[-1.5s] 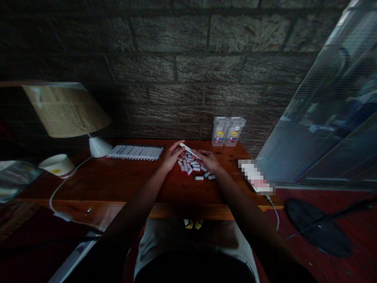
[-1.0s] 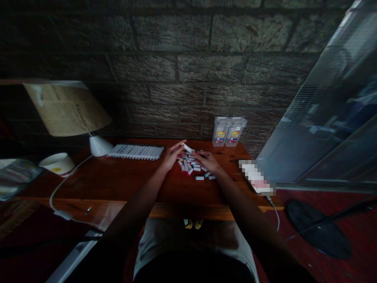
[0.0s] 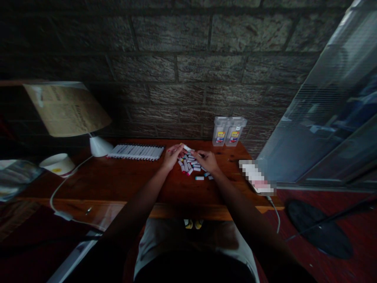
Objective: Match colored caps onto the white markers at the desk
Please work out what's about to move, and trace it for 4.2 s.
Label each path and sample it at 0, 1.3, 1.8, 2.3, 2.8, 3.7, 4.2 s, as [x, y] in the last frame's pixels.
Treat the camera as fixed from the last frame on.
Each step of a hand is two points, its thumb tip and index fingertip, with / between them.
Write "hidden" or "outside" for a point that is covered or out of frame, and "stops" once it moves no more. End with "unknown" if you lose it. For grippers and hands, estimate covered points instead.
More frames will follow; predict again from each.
left hand: [184, 145]/[185, 148] [178, 142]/[178, 143] [177, 142]/[177, 142] [179, 144]/[179, 140] [183, 146]/[183, 141] [180, 142]/[184, 146] [180, 142]/[182, 147]
right hand: [192, 153]/[192, 158] [190, 153]/[191, 152] [192, 153]/[193, 150] [193, 149]/[192, 151] [194, 151]/[191, 154] [194, 150]/[191, 156] [193, 152]/[192, 159]

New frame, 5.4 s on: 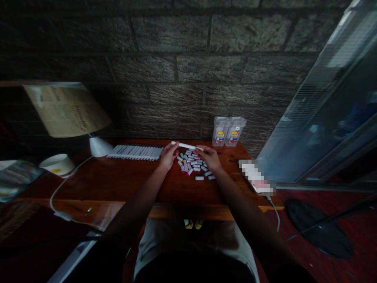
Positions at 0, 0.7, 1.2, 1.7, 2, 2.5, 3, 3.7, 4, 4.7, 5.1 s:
white marker with pale yellow cap: [185, 145] [185, 146] [186, 147] [186, 147] [186, 148] [186, 148] [193, 153] [193, 151] [192, 152] [189, 152] [183, 147]
left hand: [179, 143]/[176, 145] [180, 144]/[177, 138] [178, 142]/[176, 137] [178, 142]/[176, 137] [178, 143]/[176, 138] [179, 143]/[179, 138] [185, 148]/[186, 142] [181, 142]/[186, 149] [182, 144]/[185, 146] [186, 148]/[187, 148] [180, 143]/[180, 144]
right hand: [195, 149]/[196, 147] [196, 147]/[196, 152] [195, 148]/[194, 155] [194, 151]/[194, 150] [193, 153]/[193, 150] [192, 153]/[191, 153] unknown

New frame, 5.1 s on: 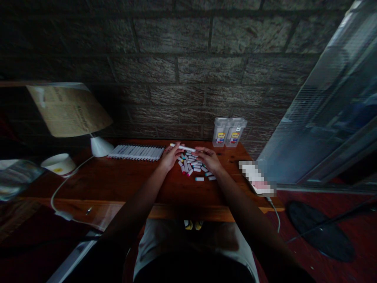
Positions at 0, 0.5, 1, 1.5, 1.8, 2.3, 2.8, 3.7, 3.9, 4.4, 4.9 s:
white marker with pale yellow cap: [184, 148] [183, 146] [185, 147] [190, 152] [193, 154] [193, 153] [193, 154] [193, 154] [193, 154] [194, 153] [190, 152]
left hand: [180, 143]/[180, 144] [179, 143]/[177, 142] [179, 145]/[177, 138] [187, 149]/[186, 141] [185, 148]/[186, 142] [182, 145]/[187, 144] [182, 144]/[187, 145] [182, 144]/[188, 148] [182, 144]/[187, 155] [184, 145]/[186, 149] [187, 147]/[186, 148]
right hand: [195, 152]/[196, 149] [197, 149]/[196, 153] [196, 149]/[195, 155] [194, 152]/[194, 160] [192, 154]/[192, 159] [192, 154]/[193, 161] [192, 154]/[192, 160] [191, 154]/[191, 160] [192, 154]/[192, 161] [193, 153]/[194, 161] [194, 151]/[192, 154]

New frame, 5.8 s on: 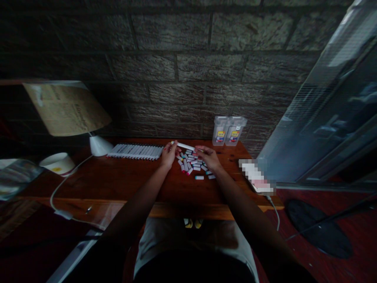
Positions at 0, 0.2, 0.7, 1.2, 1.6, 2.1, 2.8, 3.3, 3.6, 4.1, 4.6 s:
white marker with pale yellow cap: [184, 146] [184, 146] [184, 146] [184, 146] [185, 146] [186, 147] [191, 151] stops
left hand: [178, 140]/[176, 146] [178, 140]/[176, 146] [176, 140]/[175, 145] [177, 141]/[176, 143] [178, 143]/[175, 138] [179, 143]/[176, 137] [185, 147]/[184, 140] [186, 148]/[186, 140] stops
right hand: [194, 150]/[195, 148] [194, 150]/[194, 148] [195, 149]/[194, 150] [195, 147]/[194, 156] [195, 149]/[194, 154] [195, 148]/[194, 155] [194, 151]/[192, 157] [192, 153]/[193, 159] [192, 153]/[194, 159] [193, 151]/[197, 161] [199, 146]/[195, 156]

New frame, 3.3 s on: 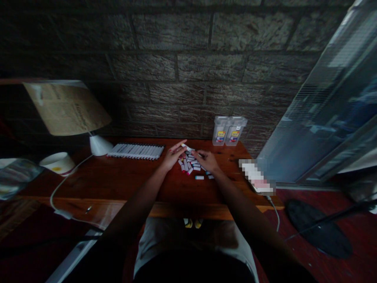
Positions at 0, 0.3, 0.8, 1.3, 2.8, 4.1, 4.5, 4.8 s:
left hand: [186, 148]/[186, 140] [186, 148]/[186, 140] [187, 148]/[187, 141] [186, 148]/[187, 143] [189, 150]/[187, 151] [195, 158]/[184, 152] [194, 157]/[184, 153] [187, 146]/[184, 151]
right hand: [193, 153]/[193, 159] [192, 153]/[194, 159] [193, 151]/[197, 161] [199, 146]/[195, 156] [198, 144]/[190, 153] [207, 140]/[195, 156] stops

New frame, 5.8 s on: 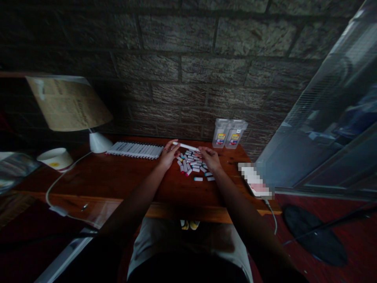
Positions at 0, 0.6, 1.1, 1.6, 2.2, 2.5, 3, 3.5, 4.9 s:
white marker with pale yellow cap: [186, 146] [188, 147] [189, 152] [196, 149] [195, 152] [196, 150] [202, 145] [203, 146] [195, 150]
left hand: [181, 145]/[178, 141] [179, 143]/[179, 138] [184, 146]/[185, 144] [184, 146]/[184, 145] [182, 144]/[183, 146] [182, 144]/[183, 146] [195, 161]/[193, 151] [196, 163]/[194, 151] [183, 147]/[181, 139]
right hand: [198, 147]/[199, 150] [199, 146]/[197, 156] [193, 152]/[190, 155] [195, 149]/[193, 154] [195, 149]/[195, 159] [196, 148]/[196, 159] [203, 146]/[202, 148] [204, 146]/[204, 148] [195, 150]/[193, 155]

